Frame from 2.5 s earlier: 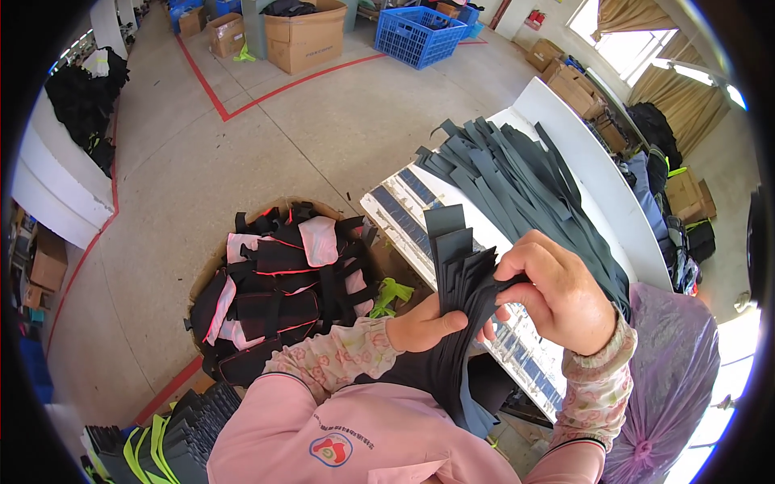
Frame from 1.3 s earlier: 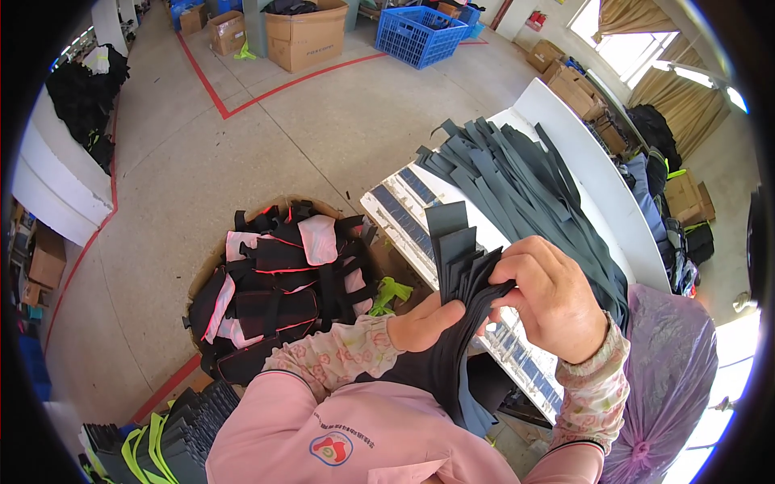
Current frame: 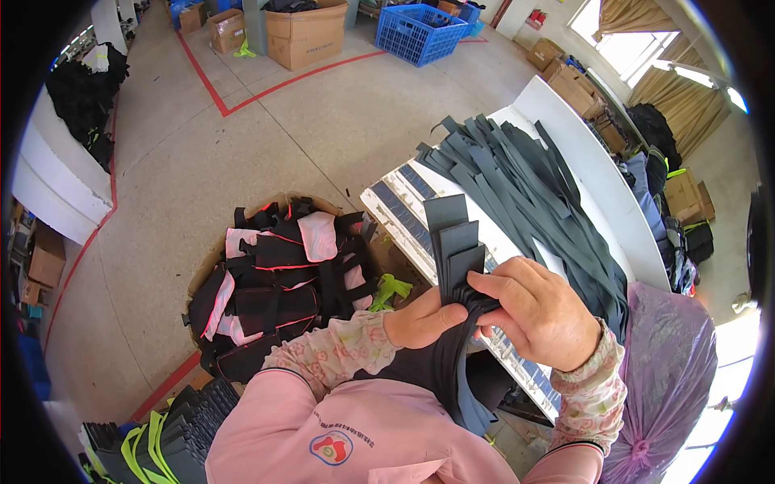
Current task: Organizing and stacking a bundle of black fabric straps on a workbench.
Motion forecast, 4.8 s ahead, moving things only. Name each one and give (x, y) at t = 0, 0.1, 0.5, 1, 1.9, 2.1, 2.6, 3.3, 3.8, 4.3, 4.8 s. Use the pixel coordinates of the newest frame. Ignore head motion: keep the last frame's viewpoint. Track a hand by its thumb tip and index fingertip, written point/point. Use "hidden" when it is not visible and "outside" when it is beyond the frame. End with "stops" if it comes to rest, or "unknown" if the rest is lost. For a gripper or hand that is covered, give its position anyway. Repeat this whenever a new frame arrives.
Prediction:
bundle of black fabric straps: (461, 309) (463, 309) (464, 312) (471, 320) (479, 323) (463, 324) (470, 323) (481, 330) (488, 343) (491, 342) (494, 332)
left hand: (461, 309)/(489, 307) (460, 309)/(488, 309) (458, 314)/(485, 316) (462, 306)/(499, 289) (477, 286)/(517, 286) (471, 291)/(498, 269) (468, 304)/(501, 288) (474, 322)/(505, 289) (485, 378)/(532, 348) (501, 370)/(523, 344) (500, 369)/(522, 347)
right hand: (491, 332)/(479, 280) (489, 334)/(477, 282) (486, 333)/(482, 290) (499, 325)/(509, 291) (504, 315)/(504, 283) (496, 316)/(498, 277) (499, 326)/(490, 269) (516, 323)/(507, 275) (515, 352)/(499, 304) (518, 360)/(479, 287) (538, 377)/(529, 243)

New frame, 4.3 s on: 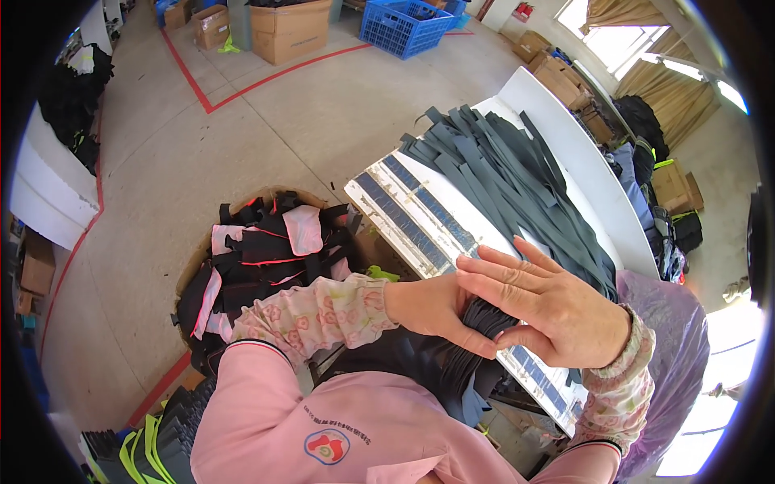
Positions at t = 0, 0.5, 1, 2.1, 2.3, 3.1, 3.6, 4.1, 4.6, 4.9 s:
bundle of black fabric straps: (480, 329) (483, 320) (479, 314) (479, 324) (480, 328) (485, 346) (485, 348) (483, 360) (478, 339) (476, 333)
left hand: (491, 357)/(512, 331) (490, 356)/(511, 333) (488, 352)/(510, 328) (486, 360)/(504, 342) (488, 364)/(507, 345) (483, 381)/(499, 361) (479, 381)/(497, 362) (472, 391)/(494, 366) (475, 377)/(501, 355) (475, 370)/(499, 347)
right hand: (508, 347)/(466, 274) (529, 364)/(514, 227) (522, 360)/(498, 234) (516, 366)/(500, 299) (508, 365)/(493, 302) (502, 335)/(498, 318) (496, 330)/(497, 319) (497, 345)/(500, 329) (510, 335)/(503, 314) (518, 348)/(504, 325)

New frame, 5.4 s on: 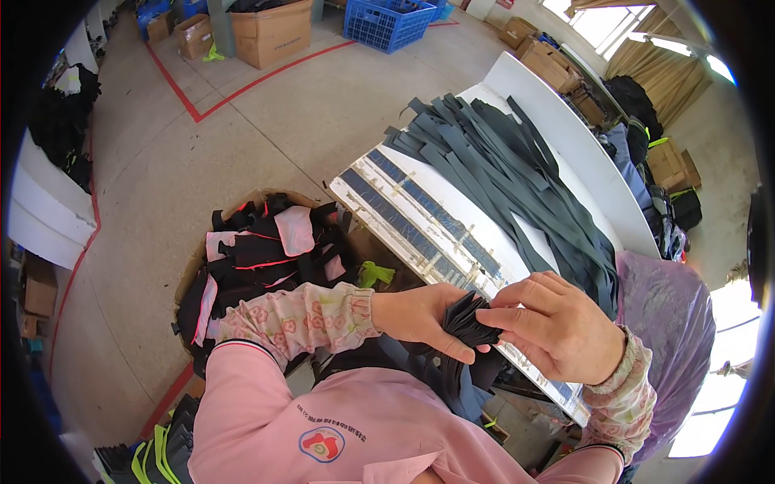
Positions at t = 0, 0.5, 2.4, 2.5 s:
left hand: (468, 365)/(492, 341) (468, 377)/(487, 353) stops
right hand: (507, 344)/(489, 318) (493, 332)/(497, 321) stops

